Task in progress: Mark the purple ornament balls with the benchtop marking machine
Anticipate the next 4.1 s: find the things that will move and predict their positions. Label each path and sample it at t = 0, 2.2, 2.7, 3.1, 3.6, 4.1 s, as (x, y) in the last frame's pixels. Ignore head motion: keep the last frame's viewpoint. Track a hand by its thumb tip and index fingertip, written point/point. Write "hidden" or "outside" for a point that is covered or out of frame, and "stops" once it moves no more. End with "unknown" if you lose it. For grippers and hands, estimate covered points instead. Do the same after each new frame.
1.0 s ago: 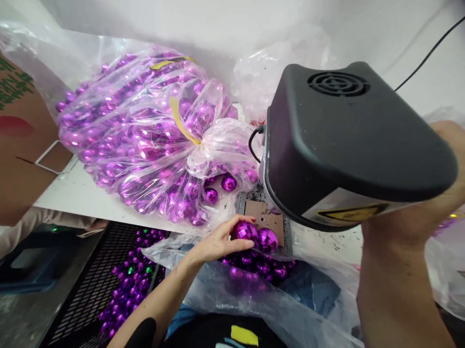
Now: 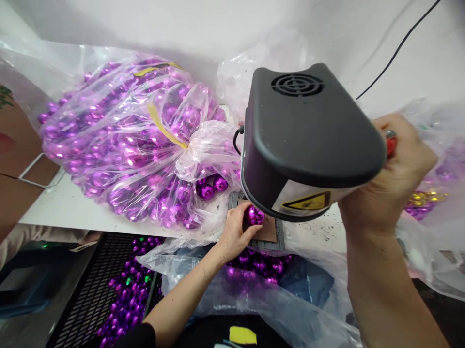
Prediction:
red-handled machine lever: (390, 145) (334, 249) (368, 196) (378, 174) (393, 142) (392, 143)
purple ornament ball: (255, 216) (258, 215) (258, 216) (260, 252) hidden hidden
left hand: (261, 224)/(255, 206) (266, 223)/(263, 208) (264, 223)/(259, 205) (267, 269)/(265, 231) (228, 188)/(225, 177) (250, 210)/(248, 197)
right hand: (359, 122)/(348, 148) (308, 232)/(309, 230) (371, 191)/(347, 183) (376, 142)/(353, 156) (361, 127)/(349, 146) (357, 127)/(346, 148)

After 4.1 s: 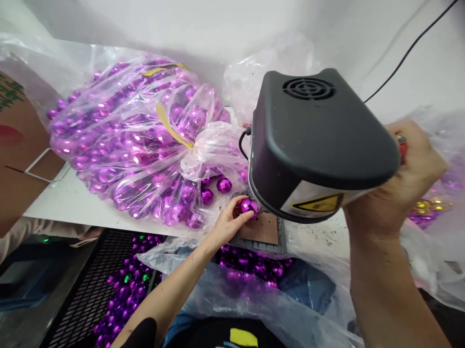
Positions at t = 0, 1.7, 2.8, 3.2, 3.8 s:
red-handled machine lever: (402, 149) (350, 255) hidden hidden hidden
purple ornament ball: (248, 209) (262, 219) (261, 230) (253, 269) hidden
purple ornament ball: (224, 185) (224, 185) (224, 185) (222, 185) (249, 212)
left hand: (252, 211)/(251, 199) (268, 225)/(264, 209) (267, 240)/(265, 217) (223, 194)/(230, 181) (254, 215)/(252, 204)
right hand: (367, 132)/(354, 152) (327, 238)/(326, 238) unknown

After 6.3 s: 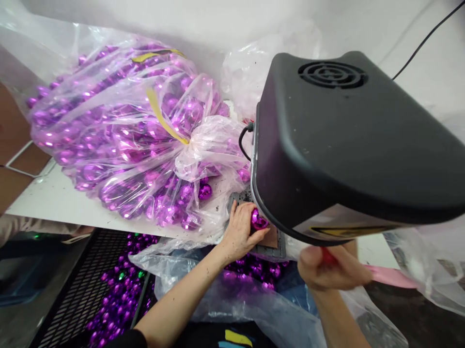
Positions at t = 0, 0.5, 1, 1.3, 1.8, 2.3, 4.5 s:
red-handled machine lever: hidden hidden hidden (446, 144) (446, 155) (447, 155) (382, 267)
purple ornament ball: (259, 218) (260, 228) hidden hidden hidden hidden hidden
purple ornament ball: (205, 191) (205, 191) (199, 191) (221, 196) (248, 214) (260, 219) (260, 220)
left hand: (268, 229)/(265, 210) (269, 240)/(265, 216) (210, 197)/(218, 189) (227, 199)/(227, 188) (250, 213)/(251, 202) (268, 224)/(263, 212) (267, 226)/(265, 211)

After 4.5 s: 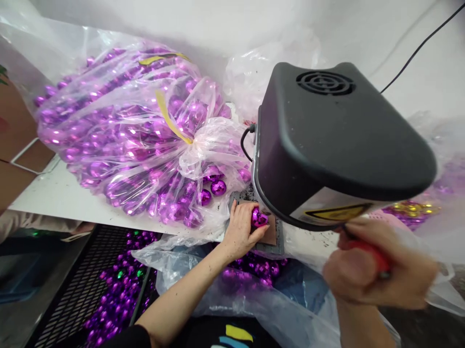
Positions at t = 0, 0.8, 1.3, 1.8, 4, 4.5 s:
red-handled machine lever: (369, 255) (428, 171) (418, 147) (416, 152) (346, 258) (384, 249)
purple ornament ball: (218, 188) (216, 184) (230, 205) (250, 211) (260, 217) (260, 217)
left hand: (266, 224)/(264, 210) (219, 193)/(226, 182) (225, 195)/(234, 193) (252, 215)/(249, 202) (266, 225)/(264, 213) (266, 224)/(264, 210)
right hand: (335, 236)/(335, 224) (406, 143)/(370, 160) (386, 130)/(365, 150) (387, 129)/(365, 151) (328, 242)/(331, 233) (340, 237)/(334, 219)

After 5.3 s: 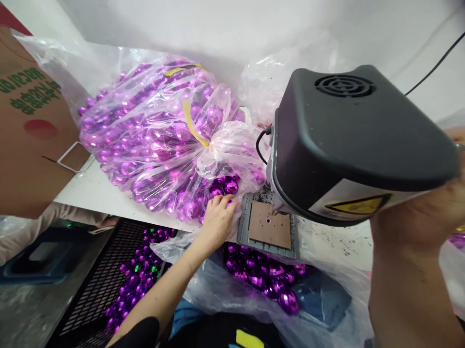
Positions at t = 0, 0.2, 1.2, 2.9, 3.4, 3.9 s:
red-handled machine lever: hidden hidden (453, 151) hidden (366, 261) (418, 246)
purple ornament ball: (227, 203) (226, 201) (261, 213) (273, 215) stops
left hand: (235, 213)/(244, 204) (227, 208)/(235, 196) (263, 217)/(258, 204) (281, 229)/(277, 210) stops
right hand: (432, 139)/(395, 157) (421, 131)/(391, 152) (440, 128)/(392, 153) unknown

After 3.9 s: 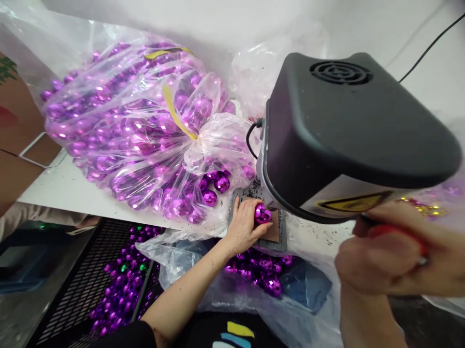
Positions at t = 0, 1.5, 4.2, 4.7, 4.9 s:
red-handled machine lever: (398, 239) (435, 141) hidden hidden hidden
purple ornament ball: (222, 183) (249, 208) (262, 228) (284, 289) hidden
left hand: (269, 221)/(266, 202) (253, 209)/(251, 200) (262, 237)/(268, 217) (222, 201)/(218, 189) (223, 194)/(220, 183)
right hand: (367, 228)/(354, 210) (412, 122)/(378, 145) (445, 167)/(386, 168) unknown

